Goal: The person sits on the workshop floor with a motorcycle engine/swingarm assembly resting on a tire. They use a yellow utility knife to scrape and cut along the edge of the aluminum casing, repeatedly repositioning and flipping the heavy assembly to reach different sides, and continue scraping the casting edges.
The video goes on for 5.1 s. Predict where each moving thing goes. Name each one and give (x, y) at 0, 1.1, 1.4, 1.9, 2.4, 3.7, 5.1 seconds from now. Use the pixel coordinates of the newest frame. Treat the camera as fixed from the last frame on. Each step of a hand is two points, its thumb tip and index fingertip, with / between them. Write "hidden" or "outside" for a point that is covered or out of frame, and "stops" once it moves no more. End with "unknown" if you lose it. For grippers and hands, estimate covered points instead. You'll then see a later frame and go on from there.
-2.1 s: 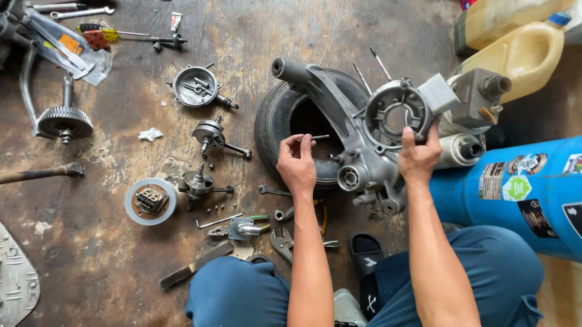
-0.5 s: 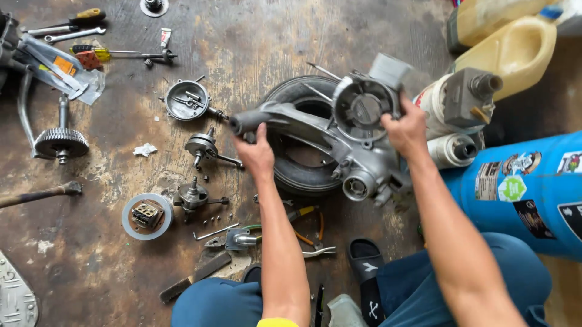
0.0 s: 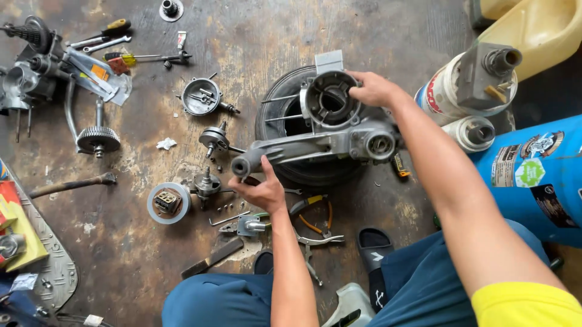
aluminum engine casing with swingarm: (327, 127) (329, 154) (328, 136) (334, 133) (320, 136) (329, 130) (328, 130)
yellow utility knife: (307, 203) (307, 203) (299, 203) (366, 184) (362, 180) (337, 176) (335, 174)
left hand: (263, 156)/(245, 170) (283, 159)/(289, 140) (289, 140)/(278, 131) (292, 162)/(281, 148) (297, 186)/(278, 174) (301, 151)/(304, 146) (300, 146)/(300, 149)
right hand: (355, 93)/(342, 75) (305, 216)/(297, 209) (309, 211)/(313, 197) (361, 177)/(357, 179) (366, 167)/(359, 163) (333, 166)/(338, 156) (330, 164)/(335, 155)

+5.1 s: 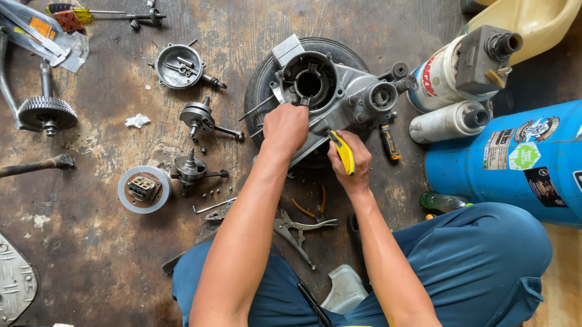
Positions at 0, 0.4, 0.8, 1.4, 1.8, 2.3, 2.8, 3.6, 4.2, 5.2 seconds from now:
yellow utility knife: (343, 152) (341, 152) (332, 135) (336, 141) (328, 138) (335, 126) (331, 119) (336, 138) (349, 152) (354, 147)
right hand: (331, 141)/(337, 131) (328, 143)/(334, 134) (323, 140)/(331, 127) (331, 143)/(329, 133) (330, 144)/(327, 134) (328, 137)/(339, 138) (324, 131)/(337, 137) (329, 145)/(331, 134) (339, 146)/(344, 134) (343, 143)/(347, 132)

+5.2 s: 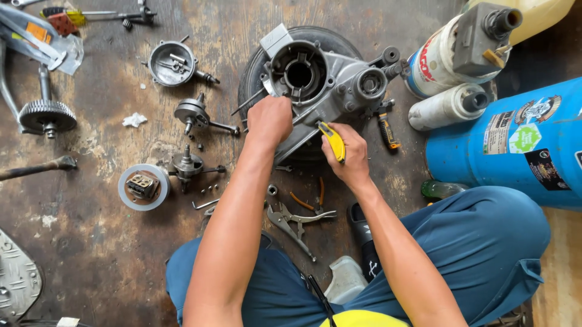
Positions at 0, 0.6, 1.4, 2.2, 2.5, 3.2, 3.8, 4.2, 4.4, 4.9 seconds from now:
aluminum engine casing with swingarm: (314, 95) (312, 100) (308, 94) (311, 101) (307, 106) (305, 104) (312, 79) (341, 90) (364, 102) (325, 91)
yellow utility knife: (334, 142) (361, 147) (355, 139) (349, 155) (336, 172) (344, 179) stops
left hand: (281, 113)/(280, 117) (279, 116)/(278, 118) (280, 117)/(280, 116) (280, 124)/(267, 123) (280, 125)/(265, 124) (303, 153)/(273, 136) (255, 100)/(246, 82) (267, 77)/(266, 59) (296, 82)/(287, 74) (312, 143)/(277, 122)
right hand: (323, 137)/(326, 126) (347, 138)/(347, 134) (342, 134)/(341, 132) (339, 165)/(346, 163) (335, 173)/(341, 173) (364, 99)/(385, 116) (377, 101)/(366, 99) (405, 124)/(417, 113) (425, 133)/(434, 130) (388, 110)/(391, 120)

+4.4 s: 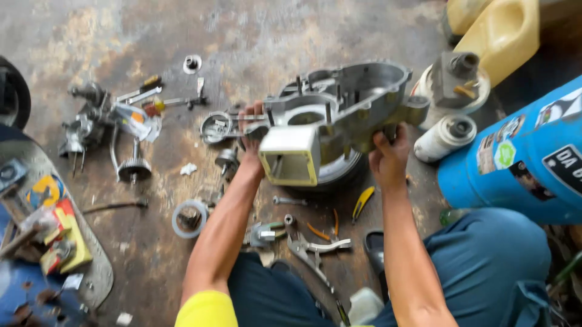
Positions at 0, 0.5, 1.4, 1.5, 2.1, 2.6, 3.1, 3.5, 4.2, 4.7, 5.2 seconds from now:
aluminum engine casing with swingarm: (327, 118) (300, 116) (300, 124) (303, 132) (294, 145) (295, 145) stops
yellow utility knife: (363, 203) (363, 203) (363, 203) (363, 203) (355, 204) (361, 183) (342, 166) (336, 169) (321, 163) stops
left hand: (279, 114)/(269, 109) (294, 158)/(268, 146) (301, 165)/(280, 162) (300, 169)/(278, 167) (298, 171)/(278, 174) (298, 173)/(277, 178) (304, 169)/(284, 178) (308, 167)/(288, 181) stops
right hand: (378, 133)/(392, 130) (357, 123)/(366, 133) (369, 114)/(361, 124) (366, 127)/(357, 137) (367, 190)/(375, 196) (355, 183)/(360, 187) (336, 162)/(337, 160) (322, 165)/(326, 163) (314, 164)/(318, 155) stops

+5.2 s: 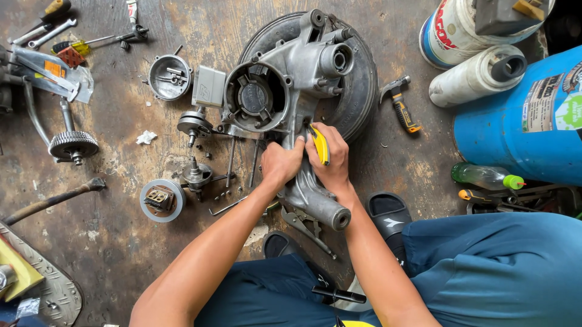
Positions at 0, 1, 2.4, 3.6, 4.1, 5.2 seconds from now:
aluminum engine casing with swingarm: (287, 105) (286, 105) (287, 110) (322, 76) (297, 86) (275, 102)
yellow utility knife: (319, 144) (317, 140) (388, 92) (423, 104) (447, 85) (363, 150)
left hand: (302, 140)/(282, 152) (302, 140)/(282, 152) (312, 151)/(283, 161) (269, 91)/(258, 97) (289, 150)/(261, 141) (283, 145)/(255, 151)
right hand: (310, 137)/(311, 125) (308, 136)/(311, 124) (379, 70)/(381, 71) (422, 73)/(405, 63) (412, 46)/(432, 64) (361, 131)/(359, 120)

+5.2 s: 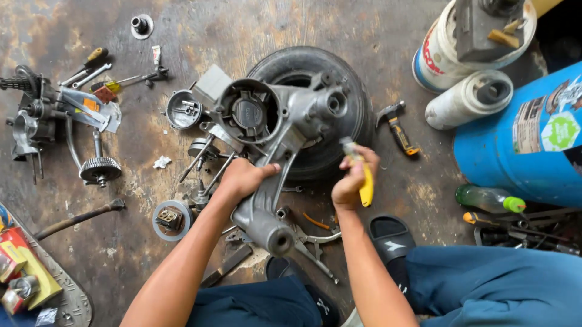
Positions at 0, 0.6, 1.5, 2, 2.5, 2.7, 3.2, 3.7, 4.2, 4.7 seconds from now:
yellow utility knife: (362, 177) (316, 164) (303, 165) (314, 159) (320, 153) (308, 150) (312, 147) (308, 155) (307, 167) (309, 169)
right hand: (359, 158)/(358, 148) (300, 163)/(303, 154) (291, 166)/(288, 153) (298, 163)/(296, 152) (301, 161)/(301, 150) (293, 158)/(293, 149) (293, 152)/(297, 147) (291, 154)/(294, 147) (292, 160)/(292, 152) (294, 160)/(297, 145)

